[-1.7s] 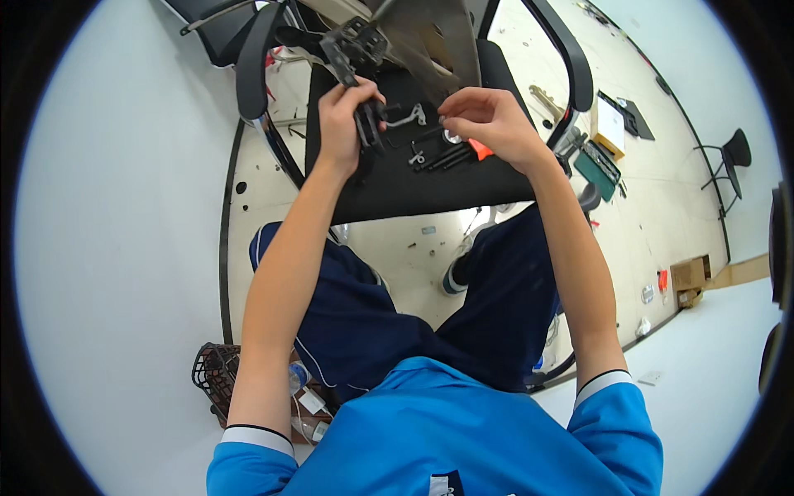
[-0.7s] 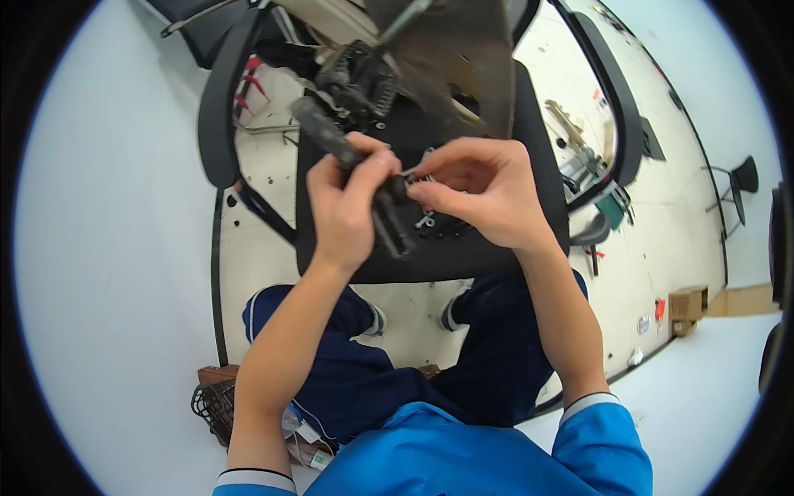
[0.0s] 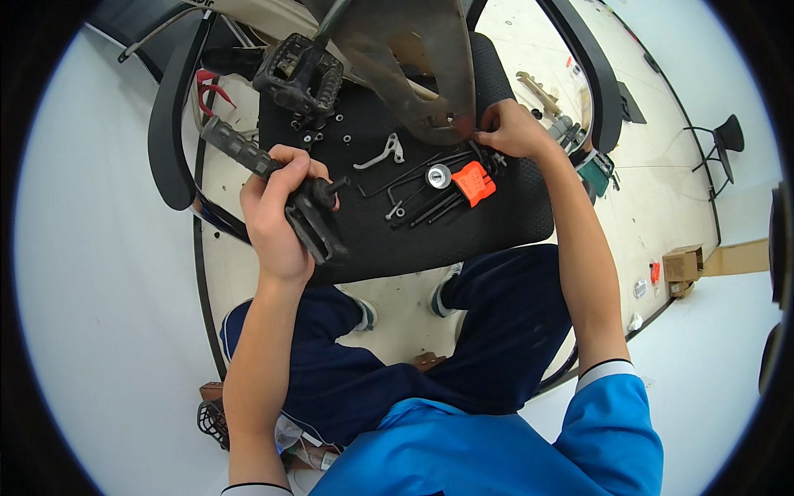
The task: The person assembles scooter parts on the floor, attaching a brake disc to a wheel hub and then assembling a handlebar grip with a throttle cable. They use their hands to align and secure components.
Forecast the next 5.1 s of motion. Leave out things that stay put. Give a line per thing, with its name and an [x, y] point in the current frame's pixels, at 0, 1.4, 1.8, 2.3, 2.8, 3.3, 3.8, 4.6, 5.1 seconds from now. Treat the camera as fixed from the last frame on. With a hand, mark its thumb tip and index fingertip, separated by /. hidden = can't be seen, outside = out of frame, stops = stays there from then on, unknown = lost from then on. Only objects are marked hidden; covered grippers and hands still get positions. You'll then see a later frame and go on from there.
black handlebar grip with brake lever: [283, 181] [287, 168] [311, 166] [318, 168] [311, 166] [320, 169] [306, 201] [287, 212] [299, 195]
silver bell dome: [438, 176] [438, 176] [438, 176] [438, 176] [438, 176] [438, 176] [438, 176] [438, 176] [441, 148]
small metal coil spring: hidden hidden hidden hidden [416, 140] [382, 170] hidden hidden hidden
dark round bell base: [486, 136] [376, 164] [353, 185] [355, 181] [355, 181] [356, 176] hidden hidden [331, 210]
left hand: [293, 158]/[305, 169] [294, 146]/[317, 156] [313, 148]/[338, 158] [328, 156]/[346, 133] [344, 169]/[330, 134] [366, 172]/[337, 142] [338, 196]/[330, 158] [311, 209]/[303, 179] [338, 188]/[318, 169]
right hand: [480, 134]/[489, 131] [392, 159]/[380, 160] [369, 175]/[364, 166] [365, 196]/[355, 155] [417, 157]/[400, 134] [398, 177]/[392, 160] [345, 227]/[354, 203] [487, 153]/[490, 149] [433, 161]/[426, 133]

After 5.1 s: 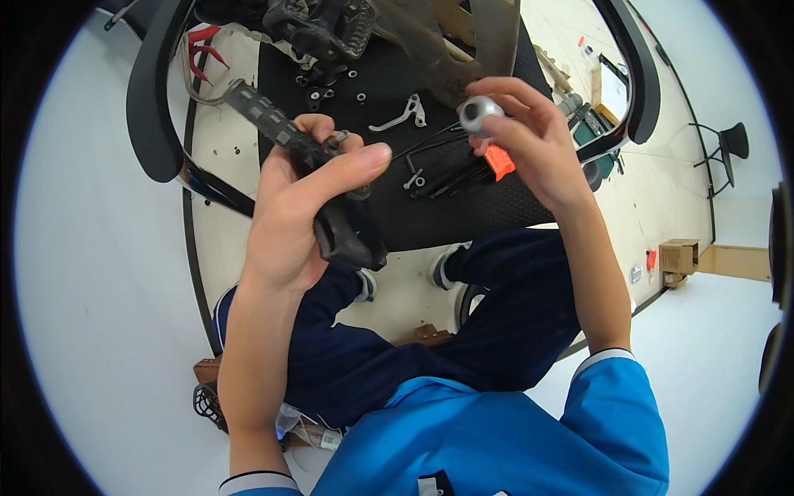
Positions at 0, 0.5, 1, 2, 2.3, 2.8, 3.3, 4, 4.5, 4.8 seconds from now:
black handlebar grip with brake lever: [315, 161] [338, 161] [336, 162] [354, 167] [355, 171] [359, 175] [349, 185] [347, 170] [349, 175] [346, 178]
silver bell dome: [479, 117] [408, 131] [405, 143] [421, 144] [423, 146] [433, 149] [411, 165] [438, 166] [442, 165] [439, 159]
small metal coil spring: hidden [389, 165] [388, 166] hidden hidden [417, 163] [417, 168] [417, 177] [420, 176] [410, 170]
dark round bell base: [355, 181] [377, 175] [377, 173] hidden hidden hidden hidden [399, 185] [400, 183] [392, 179]
left hand: [368, 155]/[338, 131] [370, 142]/[375, 139] [372, 143]/[359, 155] [392, 142]/[367, 147] [384, 142]/[360, 148] [393, 146]/[365, 145] [370, 154]/[355, 157] [354, 144]/[349, 147] [356, 140]/[347, 145] [351, 139]/[338, 145]
right hand: [473, 131]/[462, 98] [426, 137]/[418, 114] [414, 158]/[420, 139] [432, 154]/[434, 142] [435, 155]/[431, 146] [446, 161]/[443, 154] [425, 187]/[429, 172] [447, 173]/[461, 170] [453, 172]/[458, 168] [446, 177]/[449, 167]

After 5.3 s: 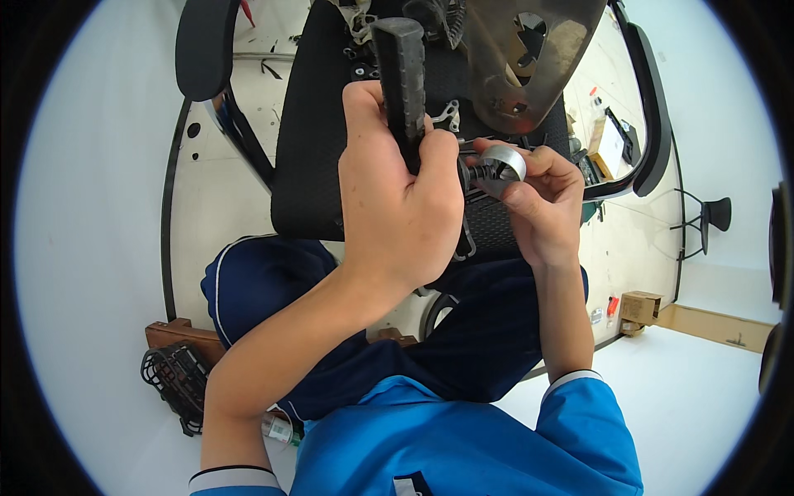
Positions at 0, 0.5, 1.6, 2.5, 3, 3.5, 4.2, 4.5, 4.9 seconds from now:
black handlebar grip with brake lever: [417, 165] [419, 168] [417, 169] [447, 181] [456, 201] [441, 152] [429, 147] [427, 146] [442, 140]
silver bell dome: [501, 167] [504, 164] [494, 168] [504, 217] [498, 239] [499, 203] [490, 188] [487, 188] [510, 161]
dark round bell base: [465, 176] [465, 175] [458, 170] [484, 215] [481, 237] [473, 197] [466, 188] [466, 188] [496, 169]
left hand: [440, 124]/[414, 110] [441, 124]/[419, 110] [425, 128]/[416, 121] [465, 160]/[460, 142] [465, 193]/[476, 189] [455, 144]/[464, 136] [441, 136]/[450, 133] [438, 133]/[446, 132] [460, 125]/[454, 121]
right hand: [495, 194]/[514, 179] [492, 199]/[511, 172] [471, 199]/[500, 190] [582, 136]/[503, 110] [502, 167]/[435, 143] [496, 182]/[477, 131] [481, 222]/[479, 163] [485, 215]/[478, 166] [525, 170]/[486, 140]

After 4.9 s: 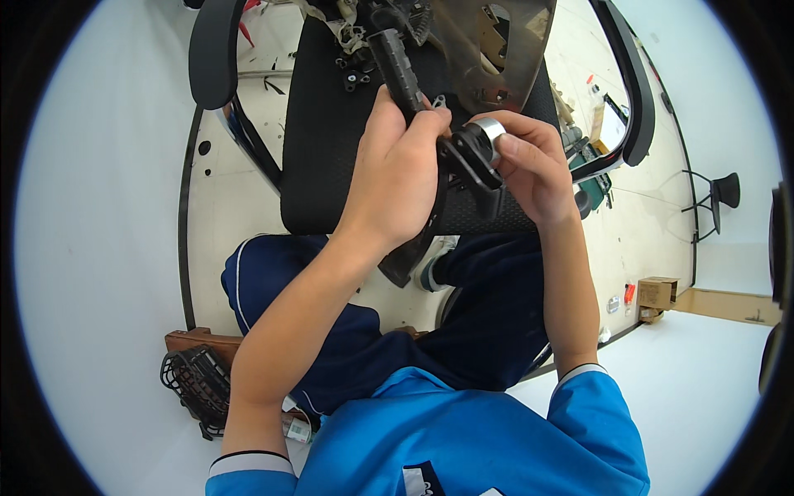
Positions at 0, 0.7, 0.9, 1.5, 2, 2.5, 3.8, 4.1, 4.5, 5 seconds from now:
black handlebar grip with brake lever: [422, 126] [410, 126] [395, 134] [415, 142] [347, 147] [338, 141] [359, 159] [356, 161] [305, 151] [337, 154]
silver bell dome: [488, 139] [478, 142] [445, 110] [445, 115] [369, 114] [360, 106] [399, 137] [396, 148] [331, 114] [381, 120]
dark round bell base: [474, 146] [461, 149] [430, 128] [430, 134] hidden hidden [381, 148] hidden hidden hidden
left hand: [435, 110]/[431, 109] [424, 100]/[421, 105] [391, 87]/[415, 104] [412, 102]/[451, 127] [346, 110]/[387, 132] [325, 103]/[365, 114] [350, 115]/[372, 132] [349, 117]/[372, 134] [293, 124]/[304, 117] [336, 122]/[327, 115]
right hand: [501, 144]/[466, 125] [559, 110]/[527, 93] [604, 103]/[582, 95] [529, 113]/[512, 71] [505, 149]/[510, 122] [521, 143]/[518, 129] [493, 115]/[498, 116] [492, 113]/[497, 113] [428, 168]/[428, 150] [417, 169]/[419, 151]

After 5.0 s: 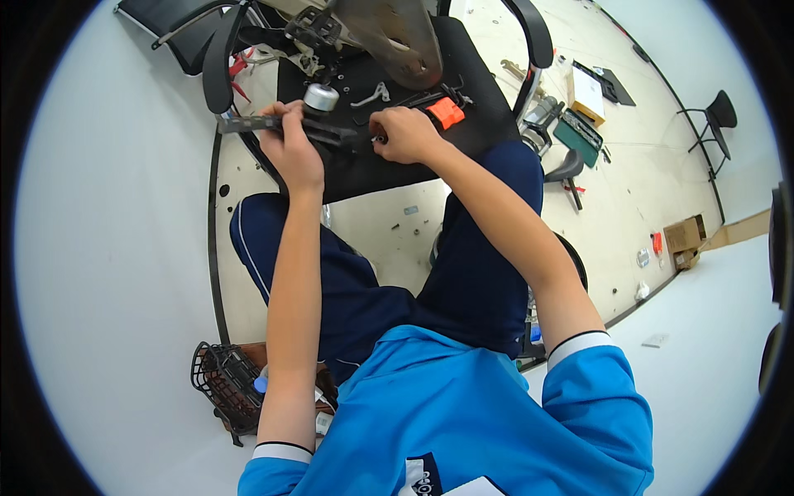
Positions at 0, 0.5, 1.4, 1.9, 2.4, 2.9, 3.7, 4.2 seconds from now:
black handlebar grip with brake lever: [298, 126] [288, 129] [327, 151] [363, 181] [372, 186] [367, 181] [349, 172] [304, 163]
silver bell dome: [320, 98] [308, 100] [362, 136] [400, 184] [406, 188] [403, 184] [388, 183] [322, 175]
dark round bell base: hidden hidden [349, 143] [388, 186] [394, 189] [390, 185] [375, 182] hidden
small black bell striker cap: hidden [467, 101] [385, 131] [407, 154] [406, 164] [398, 162] [380, 160] [351, 171]
left hand: [292, 106]/[287, 104] [276, 113]/[277, 108] [332, 139]/[318, 134] [371, 177]/[372, 162] [381, 185]/[380, 171] [374, 180]/[375, 168] [360, 174]/[347, 144] [295, 168]/[315, 138]
right hand: [380, 144]/[379, 132] [473, 106]/[474, 98] [391, 133]/[384, 118] [411, 153]/[404, 142] [413, 166]/[402, 150] [401, 158]/[380, 153] [386, 154]/[367, 160] [374, 158]/[352, 144]

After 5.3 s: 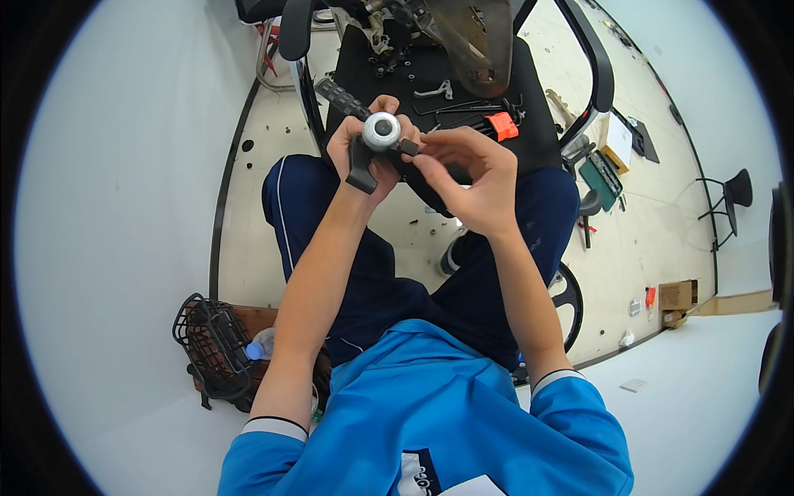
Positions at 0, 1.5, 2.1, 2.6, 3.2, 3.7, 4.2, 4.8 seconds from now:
black handlebar grip with brake lever: [376, 134] [396, 138] [407, 138] [404, 140] [395, 139] [403, 143] [423, 144] [395, 97]
silver bell dome: [382, 130] [411, 123] [431, 129] [433, 136] [413, 127] [421, 128] [442, 133] [405, 73]
small black bell striker cap: [408, 148] [427, 141] hidden hidden hidden [440, 135] [463, 140] hidden
left hand: [363, 126]/[390, 108] [388, 115]/[416, 123] [407, 123]/[425, 136] [407, 122]/[425, 134] [392, 119]/[416, 137] [399, 120]/[422, 137] [419, 122]/[443, 137] [369, 66]/[405, 75]
right hand: [420, 159]/[426, 139] [426, 155]/[432, 120] [426, 132]/[431, 125] [446, 131]/[442, 121] [426, 154]/[412, 157] [439, 152]/[444, 136] [471, 140]/[464, 114] [451, 136]/[440, 133]

